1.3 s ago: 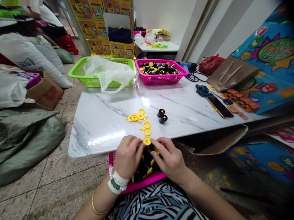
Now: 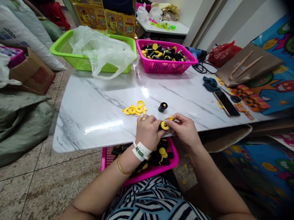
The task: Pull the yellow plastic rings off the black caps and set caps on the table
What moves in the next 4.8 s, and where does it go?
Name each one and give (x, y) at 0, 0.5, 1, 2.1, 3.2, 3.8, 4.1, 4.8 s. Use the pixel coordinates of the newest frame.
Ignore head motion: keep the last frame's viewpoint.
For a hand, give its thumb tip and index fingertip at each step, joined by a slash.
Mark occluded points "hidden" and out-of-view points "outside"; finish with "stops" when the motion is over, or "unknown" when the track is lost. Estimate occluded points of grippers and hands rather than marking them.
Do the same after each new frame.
black plastic cap: (161, 125) (160, 125) (162, 125) (162, 125) (164, 134) hidden hidden hidden
black plastic cap: (163, 107) (163, 107) (163, 107) (163, 107) (163, 107) (163, 107) (163, 107) (157, 126)
yellow plastic ring: (145, 118) (145, 118) (145, 118) (145, 118) (145, 118) (144, 116) (161, 128) (181, 136)
left hand: (166, 129)/(161, 126) (165, 128)/(161, 127) (167, 129)/(164, 121) (167, 129)/(163, 125) (142, 128)/(144, 121) (136, 124)/(141, 120) (140, 121)/(142, 117) (159, 129)/(158, 124)
right hand: (165, 121)/(167, 122) (164, 119)/(170, 123) (164, 121)/(169, 124) (163, 124)/(166, 122) (157, 137)/(156, 129) (152, 123)/(148, 116) (158, 137)/(162, 131) (180, 136)/(179, 136)

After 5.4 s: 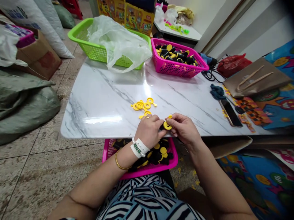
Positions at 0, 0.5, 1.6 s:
right hand: (167, 120)/(171, 122) (167, 120)/(171, 123) (166, 126)/(164, 121)

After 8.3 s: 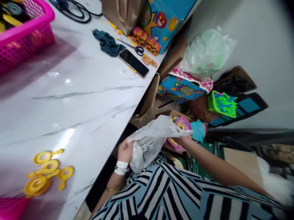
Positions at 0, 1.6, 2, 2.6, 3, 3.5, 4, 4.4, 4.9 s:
white plastic bag: (152, 139) (199, 140) (194, 134) (194, 135) (200, 136) (195, 137) (197, 139) (196, 137) (195, 138)

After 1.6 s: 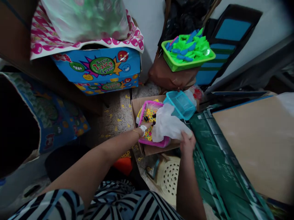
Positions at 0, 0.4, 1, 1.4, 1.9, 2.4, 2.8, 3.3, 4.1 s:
white plastic bag: (169, 125) (159, 121) (160, 123) (162, 122) (160, 125) (164, 126) (162, 123) (162, 125) (162, 125)
right hand: (181, 131)/(182, 127) (162, 126)/(164, 122) (168, 125)/(168, 126) (172, 124)/(172, 124) (169, 129)/(170, 129) (181, 131)/(181, 132) (172, 131)/(175, 129) (172, 131)/(170, 131) (176, 132)/(176, 133)

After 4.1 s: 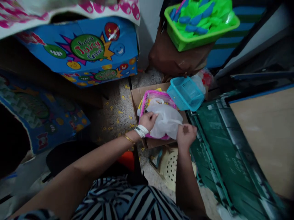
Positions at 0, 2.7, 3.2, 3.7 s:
white plastic bag: (165, 120) (151, 130) (154, 136) (159, 140)
left hand: (156, 117)/(153, 121) (145, 141)/(144, 139) (147, 153)/(150, 150) (146, 161)/(154, 157)
right hand: (181, 127)/(180, 128) (143, 148)/(142, 144) (157, 115)/(159, 114) (169, 120)/(173, 116)

